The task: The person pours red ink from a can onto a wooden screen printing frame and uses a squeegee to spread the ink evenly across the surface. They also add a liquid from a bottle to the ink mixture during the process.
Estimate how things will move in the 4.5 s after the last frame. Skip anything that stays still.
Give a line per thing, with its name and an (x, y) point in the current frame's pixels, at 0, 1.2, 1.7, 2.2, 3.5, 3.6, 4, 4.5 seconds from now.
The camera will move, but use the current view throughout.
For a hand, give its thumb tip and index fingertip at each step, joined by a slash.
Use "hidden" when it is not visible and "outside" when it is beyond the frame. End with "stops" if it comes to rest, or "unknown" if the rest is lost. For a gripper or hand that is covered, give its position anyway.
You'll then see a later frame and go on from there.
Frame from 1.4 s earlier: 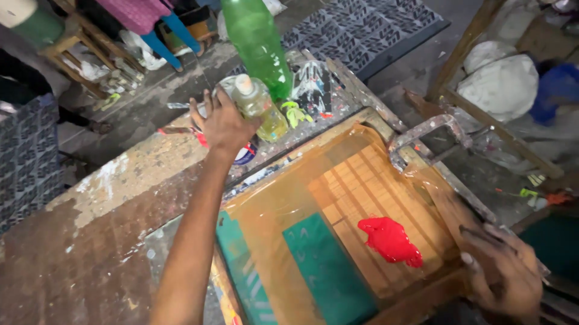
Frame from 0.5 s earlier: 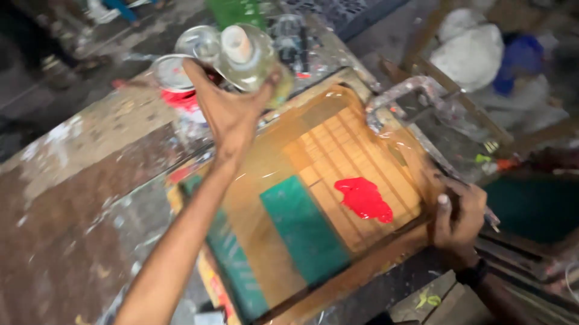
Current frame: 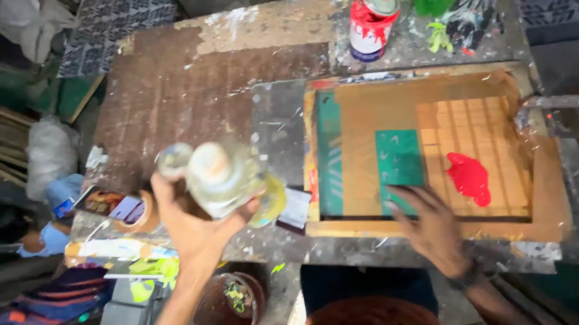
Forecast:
clear plastic bottle of yellowish liquid: (231, 183) hidden hidden (318, 172) (434, 142) (436, 139) (444, 119) (449, 101)
small white squeegee with dark blade: (294, 210) (462, 194) (531, 195) outside outside outside outside outside
right hand: (396, 205)/(395, 187) (491, 213)/(473, 195) (564, 221)/(556, 208) outside outside outside outside outside

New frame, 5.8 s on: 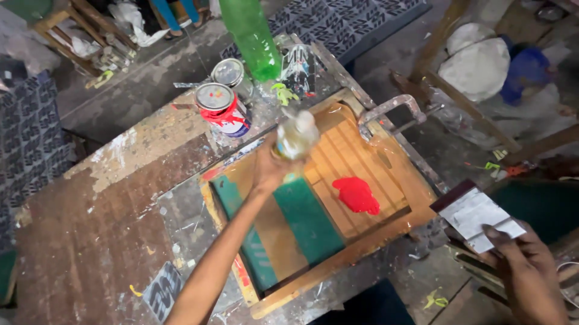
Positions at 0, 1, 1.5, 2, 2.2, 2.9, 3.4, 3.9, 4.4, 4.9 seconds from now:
clear plastic bottle of yellowish liquid: (293, 141) (264, 92) stops
small white squeegee with dark blade: (476, 217) (335, 172) (349, 184) (360, 181) (376, 172) (373, 176) (344, 200) (360, 198) (362, 212) (376, 188)
left hand: (307, 159)/(285, 127) (263, 189)/(243, 177) (250, 297)/(236, 290) (245, 294)/(255, 292) (244, 301)/(253, 296) (242, 305)/(251, 301) stops
right hand: (494, 230)/(490, 224) (365, 181)/(333, 174) (369, 189)/(353, 180) (367, 189)/(352, 178) (374, 178)/(373, 169) (372, 185)/(380, 176) (361, 195)/(336, 195) (377, 213)/(363, 194) (386, 231)/(359, 217) (384, 197)/(384, 187)

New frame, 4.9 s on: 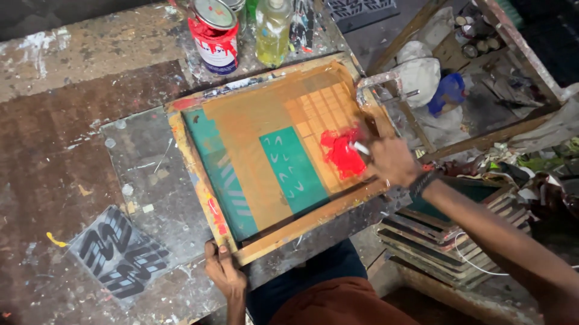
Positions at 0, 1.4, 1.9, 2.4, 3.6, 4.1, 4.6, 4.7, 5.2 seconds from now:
small white squeegee with dark blade: (361, 148) (359, 162) (340, 154) (363, 135) (362, 142) (359, 168) (362, 132) (359, 149) (335, 128)
right hand: (368, 156)/(367, 148) (370, 171)/(354, 154) (364, 162)/(336, 156) (370, 145)/(372, 141) (362, 146)/(368, 143) (379, 182)/(360, 168) (368, 147)/(376, 142) (365, 163)/(368, 152) (356, 144)/(332, 132)

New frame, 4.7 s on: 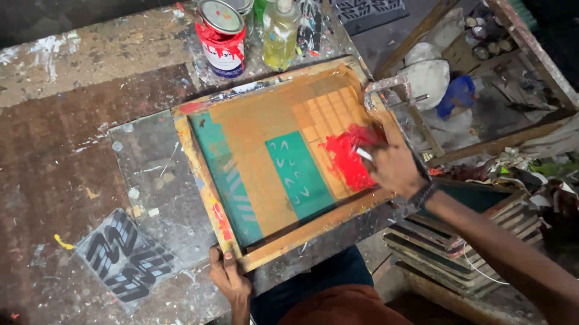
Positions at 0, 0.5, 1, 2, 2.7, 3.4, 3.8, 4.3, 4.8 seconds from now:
small white squeegee with dark blade: (365, 155) (342, 134) (368, 140) (380, 151) (375, 188) (362, 159) (347, 139) (366, 159) (363, 142)
right hand: (371, 169)/(375, 158) (363, 150)/(339, 138) (377, 161)/(385, 152) (374, 157)/(382, 157) (395, 196)/(372, 182) (365, 169)/(362, 157) (361, 152)/(347, 136) (380, 167)/(364, 150) (371, 155)/(367, 141)

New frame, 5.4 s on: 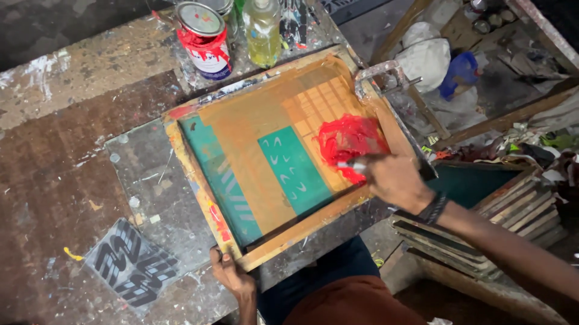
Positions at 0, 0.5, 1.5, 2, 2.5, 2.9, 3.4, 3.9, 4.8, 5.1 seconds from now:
small white squeegee with dark blade: (353, 165) (349, 144) (347, 157) (360, 164) (356, 132) (372, 140) (354, 150) (361, 130) (340, 154) (352, 155)
right hand: (371, 180)/(356, 163) (361, 159)/(359, 148) (359, 165)/(348, 149) (377, 180)/(359, 162) (366, 149)/(368, 140) (375, 147)/(377, 139) (362, 154)/(351, 146) (372, 141)/(370, 129) (356, 157)/(334, 148) (358, 166)/(346, 149)

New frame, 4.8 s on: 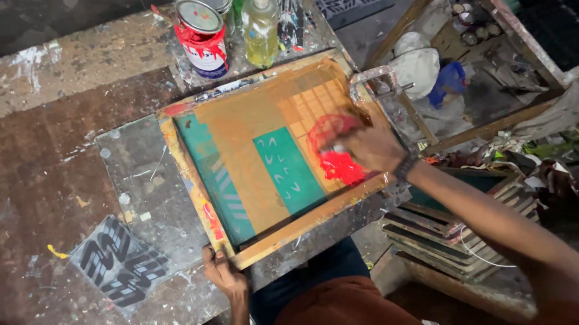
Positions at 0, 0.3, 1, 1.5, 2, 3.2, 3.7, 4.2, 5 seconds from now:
small white squeegee with dark blade: (335, 148) (347, 150) (342, 161) (357, 151) (358, 134) (350, 163) (351, 135) (358, 161) (343, 167)
right hand: (351, 151)/(329, 142) (353, 160)/(341, 143) (365, 172)/(341, 167) (378, 166)/(361, 151) (371, 148)/(359, 127) (365, 173)/(358, 158) (368, 147)/(354, 133) (373, 178)/(358, 160) (359, 174)/(338, 162)

